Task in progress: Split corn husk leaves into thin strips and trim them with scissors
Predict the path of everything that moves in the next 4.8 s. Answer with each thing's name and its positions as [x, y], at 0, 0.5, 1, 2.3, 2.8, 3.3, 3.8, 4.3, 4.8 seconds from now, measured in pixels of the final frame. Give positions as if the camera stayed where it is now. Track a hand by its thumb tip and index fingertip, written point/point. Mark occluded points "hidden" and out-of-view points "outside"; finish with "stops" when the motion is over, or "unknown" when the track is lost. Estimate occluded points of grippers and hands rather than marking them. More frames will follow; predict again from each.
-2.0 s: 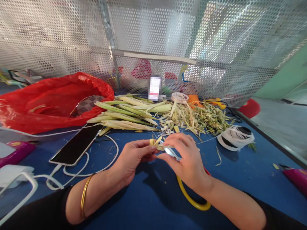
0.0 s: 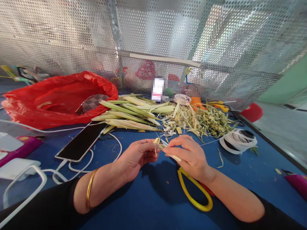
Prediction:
woven corn husk cross: [158, 144] [160, 147] [162, 148] [167, 160] [172, 168] [170, 170] [162, 159] [159, 150] [162, 150]
left hand: [160, 147]/[159, 145] [164, 149]/[163, 148] [166, 151]/[163, 150] [167, 161]/[169, 163] [176, 174]/[173, 178] [178, 176]/[178, 183] [169, 157]/[166, 166] [166, 148]/[164, 158] [170, 152]/[166, 162]
right hand: [170, 152]/[163, 152] [166, 147]/[165, 153] [166, 153]/[170, 162] [166, 149]/[167, 154] [169, 144]/[172, 152] [164, 147]/[166, 154] [165, 150]/[167, 156] [167, 159]/[164, 158] [162, 172]/[159, 167]

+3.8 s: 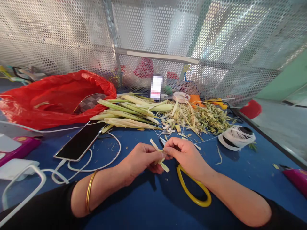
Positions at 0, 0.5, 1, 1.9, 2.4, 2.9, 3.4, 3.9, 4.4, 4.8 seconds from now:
woven corn husk cross: [161, 157] [158, 148] [161, 148] [156, 146] [158, 148] [159, 149] [164, 161] [163, 162] [160, 141] [162, 158]
left hand: [168, 155]/[164, 164] [165, 146]/[163, 156] [169, 150]/[165, 160] [162, 141]/[162, 146] [166, 148]/[164, 152] [165, 148]/[163, 151] [170, 156]/[168, 164] [172, 160]/[170, 167] [159, 138]/[161, 140] [170, 155]/[166, 158]
right hand: [164, 148]/[166, 154] [166, 156]/[163, 156] [161, 170]/[158, 165] [164, 158]/[164, 147] [163, 151]/[169, 158] [169, 148]/[175, 155] [165, 147]/[168, 153] [168, 144]/[170, 150] [171, 139]/[171, 144] [164, 147]/[163, 149]

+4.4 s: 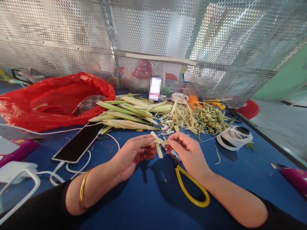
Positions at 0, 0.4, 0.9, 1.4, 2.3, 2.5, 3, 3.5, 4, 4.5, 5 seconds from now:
woven corn husk cross: [158, 142] [160, 159] [162, 169] [164, 163] [160, 152] [157, 143] [160, 148] [159, 148] [156, 143] [157, 146] [160, 155]
left hand: [157, 139]/[159, 141] [167, 156]/[164, 158] [173, 165]/[167, 174] [169, 161]/[166, 172] [165, 148]/[164, 157] [161, 145]/[164, 148] [166, 153]/[169, 153] [163, 151]/[162, 148] [161, 146]/[160, 141] [162, 148]/[159, 145] [165, 155]/[164, 155]
right hand: [169, 140]/[169, 145] [162, 148]/[161, 150] [163, 148]/[166, 155] [165, 143]/[166, 149] [169, 141]/[167, 144] [169, 157]/[161, 151] [160, 169]/[155, 164] [159, 176]/[154, 170] [165, 150]/[167, 158] [160, 156]/[167, 169] [166, 144]/[166, 141]

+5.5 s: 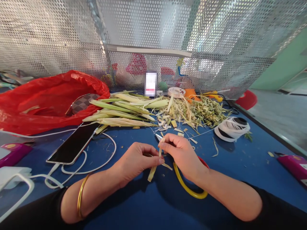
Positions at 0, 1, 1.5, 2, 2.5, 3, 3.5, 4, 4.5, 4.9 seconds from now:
woven corn husk cross: [159, 161] [157, 149] [156, 145] [155, 144] [157, 145] [160, 139] [161, 145] [162, 143] [158, 143] [162, 151]
left hand: [167, 163]/[162, 163] [162, 148]/[159, 153] [159, 147]/[158, 148] [158, 144]/[157, 146] [159, 145]/[159, 147] [156, 139]/[156, 141] [159, 145]/[157, 149] [155, 140]/[153, 147] [160, 143]/[160, 141] [162, 146]/[164, 148]
right hand: [160, 144]/[162, 150] [160, 143]/[164, 149] [165, 132]/[164, 142] [160, 143]/[162, 146] [162, 140]/[164, 144] [163, 137]/[165, 143] [159, 144]/[160, 146] [163, 139]/[165, 143] [162, 139]/[160, 144] [163, 138]/[163, 142]

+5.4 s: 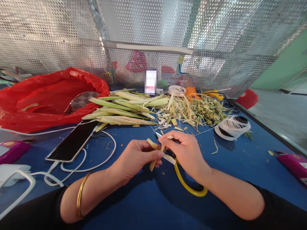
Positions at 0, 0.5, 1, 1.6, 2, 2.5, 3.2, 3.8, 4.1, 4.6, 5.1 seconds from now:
woven corn husk cross: [160, 152] [160, 151] [157, 141] [153, 136] [153, 142] [159, 140] [180, 133] stops
pale tapered corn husk leaf: [171, 102] [171, 102] [171, 102] [171, 102] [171, 102] [171, 102] [171, 102] [170, 98] [177, 90] [181, 135] [174, 141]
left hand: [166, 152]/[165, 153] [167, 152]/[166, 153] [160, 143]/[160, 141] [154, 135]/[156, 135] [159, 143]/[156, 143] [156, 147]/[161, 141] [160, 154]/[164, 143] [158, 151]/[162, 149] [155, 139]/[157, 137] [185, 143]/[174, 144] [181, 144]/[171, 144]
right hand: [161, 140]/[160, 144] [162, 136]/[160, 138] [158, 161]/[151, 158] [161, 151]/[159, 139] [158, 144]/[160, 151] [160, 143]/[158, 143] [183, 110]/[181, 114] [170, 87]/[169, 91] [180, 87]/[179, 83] [182, 132]/[184, 118] [177, 133]/[176, 134]

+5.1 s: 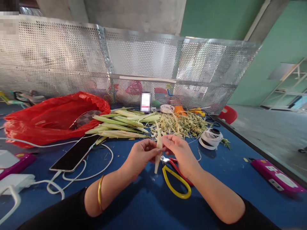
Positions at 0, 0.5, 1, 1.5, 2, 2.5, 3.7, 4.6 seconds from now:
pale tapered corn husk leaf: [159, 146] [164, 142] [164, 144] [160, 149] [148, 146] [141, 139] [142, 146] [147, 140]
scissors with yellow and red handles: [171, 169] [171, 169] [171, 169] [171, 169] [170, 168] [172, 169] [174, 163] [174, 181]
left hand: [165, 148]/[159, 150] [165, 150]/[161, 153] [164, 150]/[160, 152] [165, 148]/[161, 152] [156, 141]/[153, 145] [149, 134]/[145, 138] [155, 141]/[151, 145] [145, 135]/[145, 136]
right hand: [161, 140]/[162, 142] [163, 142]/[165, 145] [166, 138]/[167, 142] [164, 140]/[166, 146] [175, 172]/[170, 164] [184, 180]/[169, 158] [170, 169]/[167, 157] [153, 148]/[157, 153]

